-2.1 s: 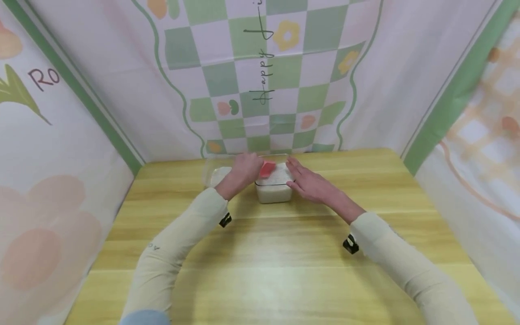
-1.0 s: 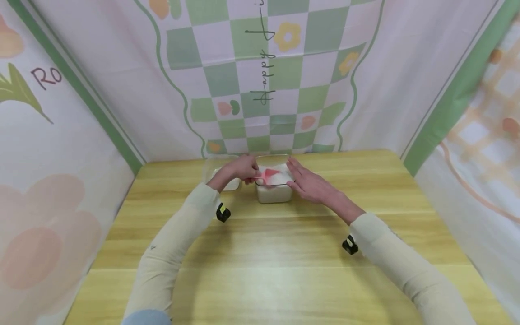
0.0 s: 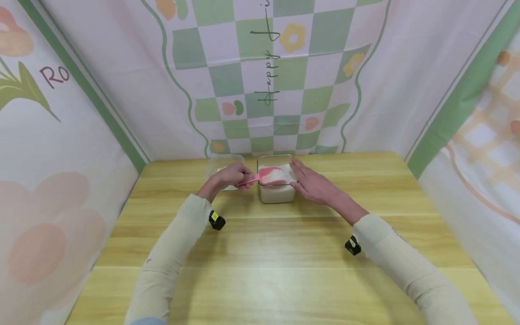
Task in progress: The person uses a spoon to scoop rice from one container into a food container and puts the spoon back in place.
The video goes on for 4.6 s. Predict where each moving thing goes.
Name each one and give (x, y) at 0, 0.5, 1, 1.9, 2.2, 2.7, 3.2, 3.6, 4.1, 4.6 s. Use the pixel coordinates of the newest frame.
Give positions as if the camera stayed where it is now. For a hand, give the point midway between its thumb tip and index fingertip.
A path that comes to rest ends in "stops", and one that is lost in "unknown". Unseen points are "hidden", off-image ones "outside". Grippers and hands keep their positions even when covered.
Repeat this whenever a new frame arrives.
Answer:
pink plastic scoop: (270, 175) (265, 172) (248, 170) (220, 167) (217, 166) (219, 165) (218, 164) (215, 164) (212, 164) (210, 165)
left hand: (263, 181) (258, 179) (241, 179) (218, 176) (217, 175) (221, 173) (220, 173) (218, 172) (213, 175) (209, 177)

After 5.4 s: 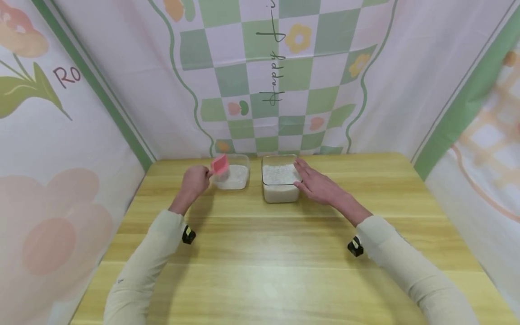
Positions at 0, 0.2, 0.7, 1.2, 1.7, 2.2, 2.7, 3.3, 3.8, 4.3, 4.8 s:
pink plastic scoop: (219, 165) (223, 166) (244, 163) (264, 165) (277, 172) (282, 174) (281, 175) (279, 175) (277, 175) (277, 174) (274, 171)
left hand: (221, 176) (225, 176) (243, 172) (257, 170) (276, 170) (285, 173) (281, 177) (278, 178) (275, 178) (272, 176) (269, 176)

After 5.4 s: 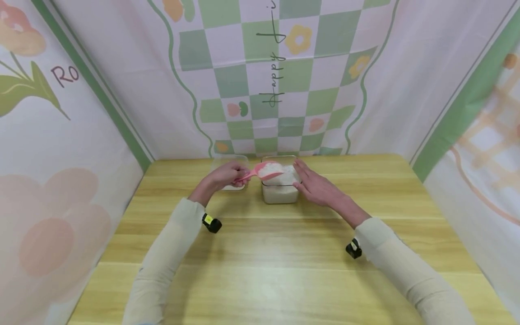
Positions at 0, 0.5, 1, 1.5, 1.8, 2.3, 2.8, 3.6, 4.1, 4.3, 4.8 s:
pink plastic scoop: (267, 171) (251, 168) (234, 169) (218, 172) (211, 173) (208, 173) (206, 172) (207, 169) (209, 168) (210, 166) (211, 163)
left hand: (259, 177) (245, 176) (229, 177) (215, 179) (209, 180) (207, 178) (205, 179) (206, 176) (210, 174) (211, 173) (213, 170)

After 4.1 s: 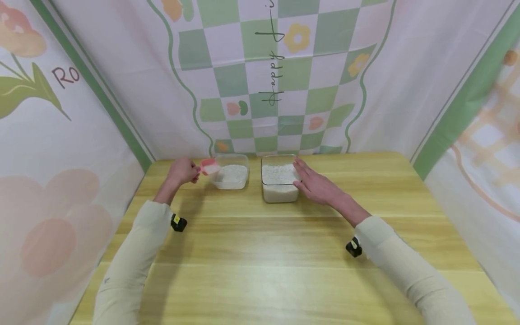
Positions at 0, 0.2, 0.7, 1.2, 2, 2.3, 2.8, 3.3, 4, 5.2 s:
pink plastic scoop: (209, 167) (210, 165) (211, 162) (217, 161) (224, 160) (235, 157) (252, 157) (267, 160) (283, 168) (280, 174)
left hand: (210, 174) (211, 172) (213, 170) (218, 169) (225, 166) (233, 163) (251, 162) (265, 165) (286, 170) (282, 176)

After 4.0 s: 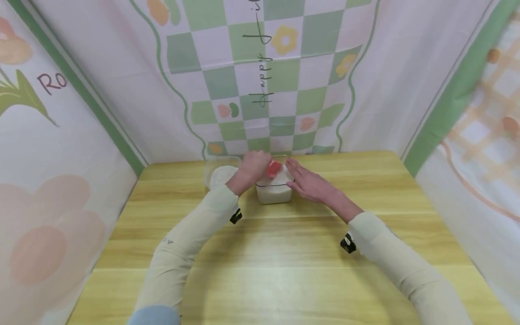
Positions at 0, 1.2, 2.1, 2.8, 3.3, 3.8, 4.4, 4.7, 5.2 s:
pink plastic scoop: (275, 169) (272, 175) (269, 176) (267, 174) (259, 171) (244, 168) (222, 169) (217, 172) (217, 174)
left hand: (278, 170) (274, 177) (265, 177) (261, 176) (253, 176) (238, 174) (217, 177) (214, 178) (213, 180)

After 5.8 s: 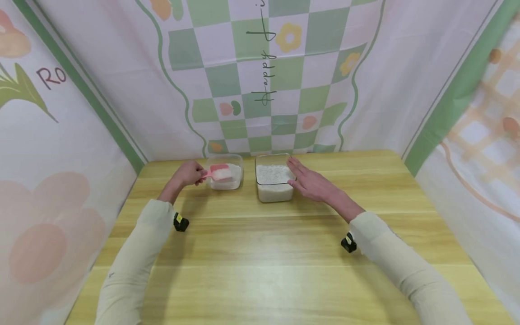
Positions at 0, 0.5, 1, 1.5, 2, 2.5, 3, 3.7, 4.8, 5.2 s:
pink plastic scoop: (219, 172) (221, 172) (222, 168) (221, 165) (229, 164) (241, 158) (256, 159) (271, 167) (267, 176) (265, 177)
left hand: (216, 176) (219, 175) (222, 173) (220, 171) (227, 172) (238, 167) (251, 162) (282, 164) (268, 176) (261, 180)

